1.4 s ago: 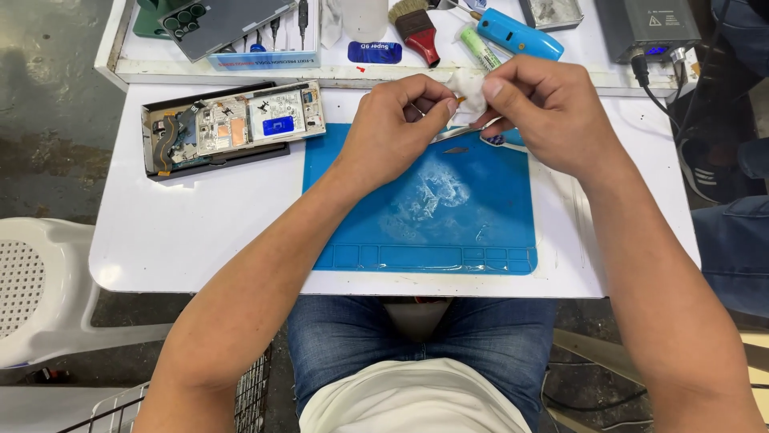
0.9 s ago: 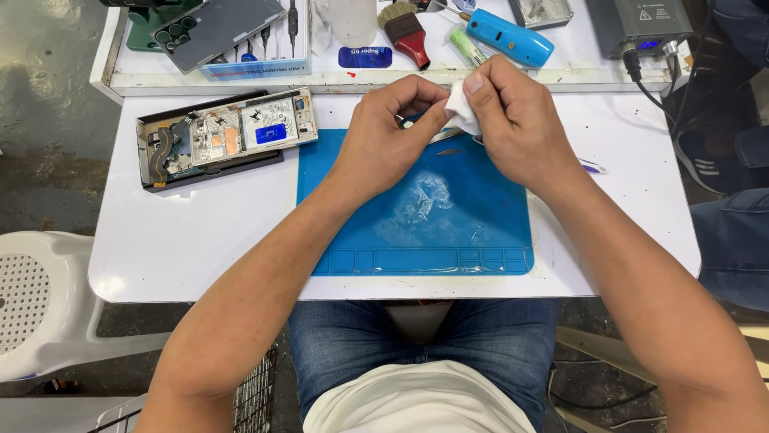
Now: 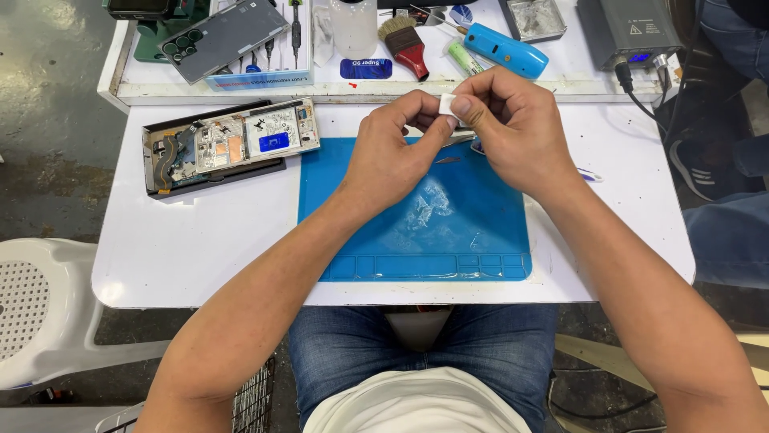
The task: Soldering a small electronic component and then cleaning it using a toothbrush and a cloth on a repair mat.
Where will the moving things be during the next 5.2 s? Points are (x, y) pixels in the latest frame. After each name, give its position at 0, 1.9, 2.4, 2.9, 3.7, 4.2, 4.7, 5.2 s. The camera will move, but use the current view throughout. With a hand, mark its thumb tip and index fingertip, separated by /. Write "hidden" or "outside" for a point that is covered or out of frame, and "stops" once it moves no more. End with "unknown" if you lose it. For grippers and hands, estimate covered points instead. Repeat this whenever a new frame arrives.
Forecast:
white cleaning cloth: (448, 105) (463, 100) (473, 99) (465, 98) (471, 107) (470, 107) (511, 62) (481, 87)
thin flex cable: hidden (460, 146) (465, 140) (461, 140) (464, 148) (470, 154) (460, 97) (460, 90)
left hand: (454, 120)/(454, 127) outside outside unknown
right hand: (459, 95)/(463, 107) (477, 80)/(468, 75) (487, 80)/(475, 70) (484, 77)/(477, 62) (479, 78)/(477, 71) (479, 81)/(472, 78) (520, 49)/(514, 53) (484, 73)/(480, 68)

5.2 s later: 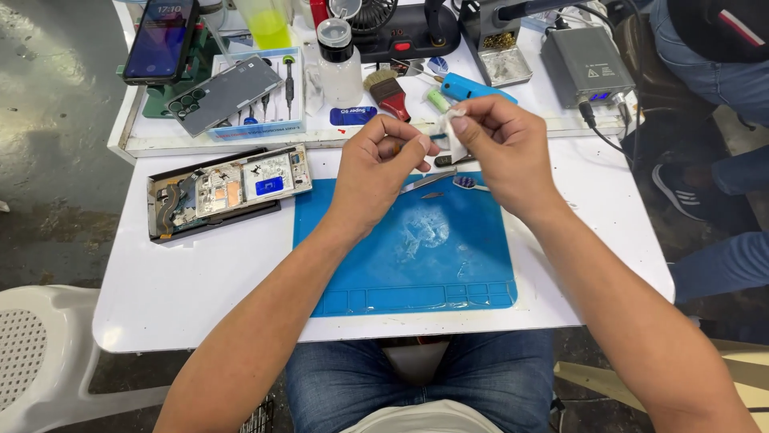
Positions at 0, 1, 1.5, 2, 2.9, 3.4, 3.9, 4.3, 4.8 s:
white cleaning cloth: (455, 132) (436, 162) (450, 149) (465, 133) (439, 159) (459, 166) (461, 154) (462, 143) (465, 124)
thin flex cable: (435, 137) (430, 194) (438, 188) (439, 173) (172, 158) (179, 182) (186, 203) stops
small black circuit board: (363, 191) (363, 191) (363, 191) (363, 191) (363, 191) (363, 191) (379, 193) (416, 177) (425, 166)
left hand: (428, 141)/(426, 137) (444, 163)/(449, 167) (448, 169)/(454, 174) (444, 163)/(450, 157) (175, 165)/(169, 145) (253, 182)/(243, 165) (357, 190)/(358, 178) (394, 177)/(391, 165) (417, 175)/(421, 152)
right hand: (457, 120)/(453, 116) (442, 138)/(440, 132) (462, 121)/(459, 122) (478, 106)/(473, 106) (455, 129)/(451, 121) (459, 132)/(467, 134) unknown

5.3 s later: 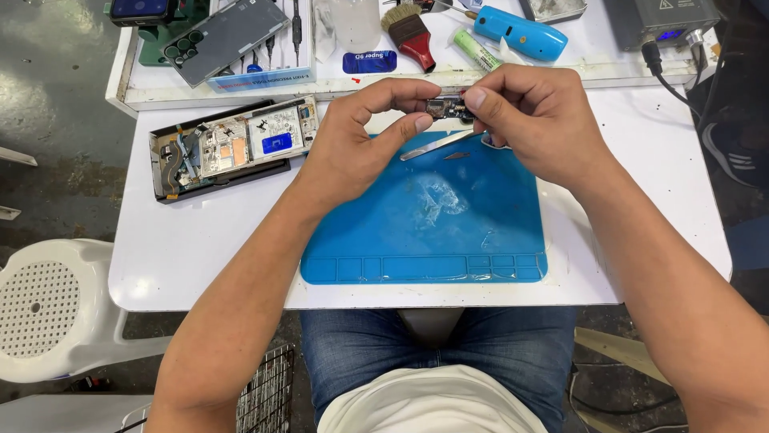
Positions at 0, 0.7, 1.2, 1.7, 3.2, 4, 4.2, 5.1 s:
small black circuit board: (448, 108) (453, 110) (443, 101) (450, 104) (439, 184) (441, 191) (440, 191) (431, 188)
white and purple toothbrush: (494, 142) (494, 142) (494, 142) (494, 142) (494, 142) (494, 142) (541, 157) (438, 38)
left hand: (428, 119)/(438, 91) (430, 121)/(438, 95) (422, 112)/(427, 100) (433, 123)/(443, 86) (411, 112)/(413, 93) (447, 176)/(453, 165) (445, 175)/(442, 168) outside
right hand: (469, 97)/(467, 110) (477, 87)/(473, 111) (473, 91)/(462, 88) (474, 87)/(470, 103) (436, 160)/(434, 156) (525, 115)/(532, 122) (528, 162)/(544, 157) outside

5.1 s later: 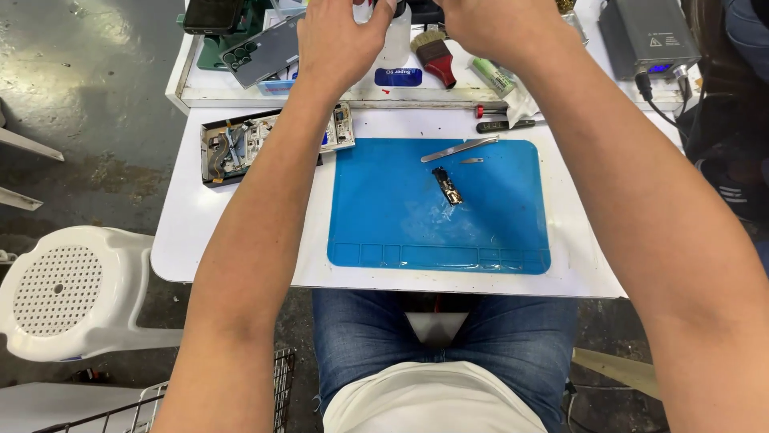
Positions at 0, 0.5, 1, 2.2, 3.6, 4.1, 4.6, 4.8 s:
white and purple toothbrush: (465, 50) outside outside outside (488, 175) (495, 189) (489, 184) (489, 178)
left hand: (387, 3)/outside (390, 0)/outside (389, 4)/outside (393, 2)/outside (439, 179)/(447, 177) stops
right hand: (458, 6)/(442, 10) outside/(439, 5) outside/(439, 11) outside/(454, 18) (495, 176)/(492, 174) (497, 184)/(496, 183) (493, 181)/(492, 179) (493, 178)/(491, 176)

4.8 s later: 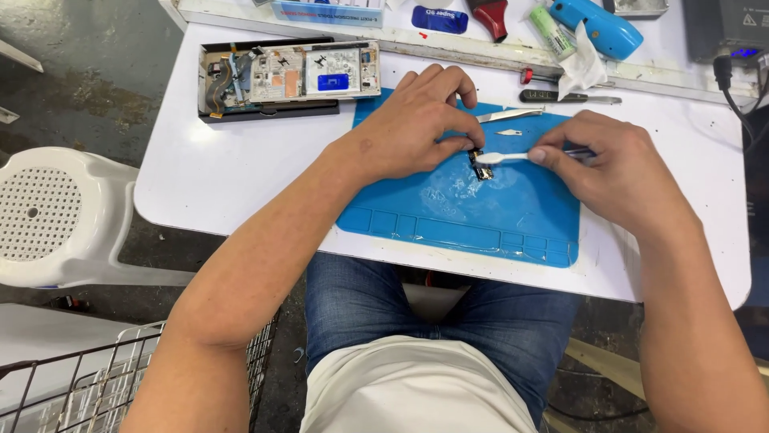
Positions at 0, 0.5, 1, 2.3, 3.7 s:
small black circuit board: (479, 164) (477, 164) (478, 163) (479, 161) (474, 183)
white and purple toothbrush: (541, 155) (545, 167) (537, 156) (528, 131) (569, 144)
left hand: (472, 148)/(479, 148) (469, 146)/(477, 147) (467, 141)/(468, 140) (455, 102)/(467, 88) (471, 208)/(491, 155)
right hand: (537, 155)/(535, 153) (546, 159)/(543, 159) (537, 152)/(531, 149) (529, 129)/(524, 127) (568, 140)/(569, 147)

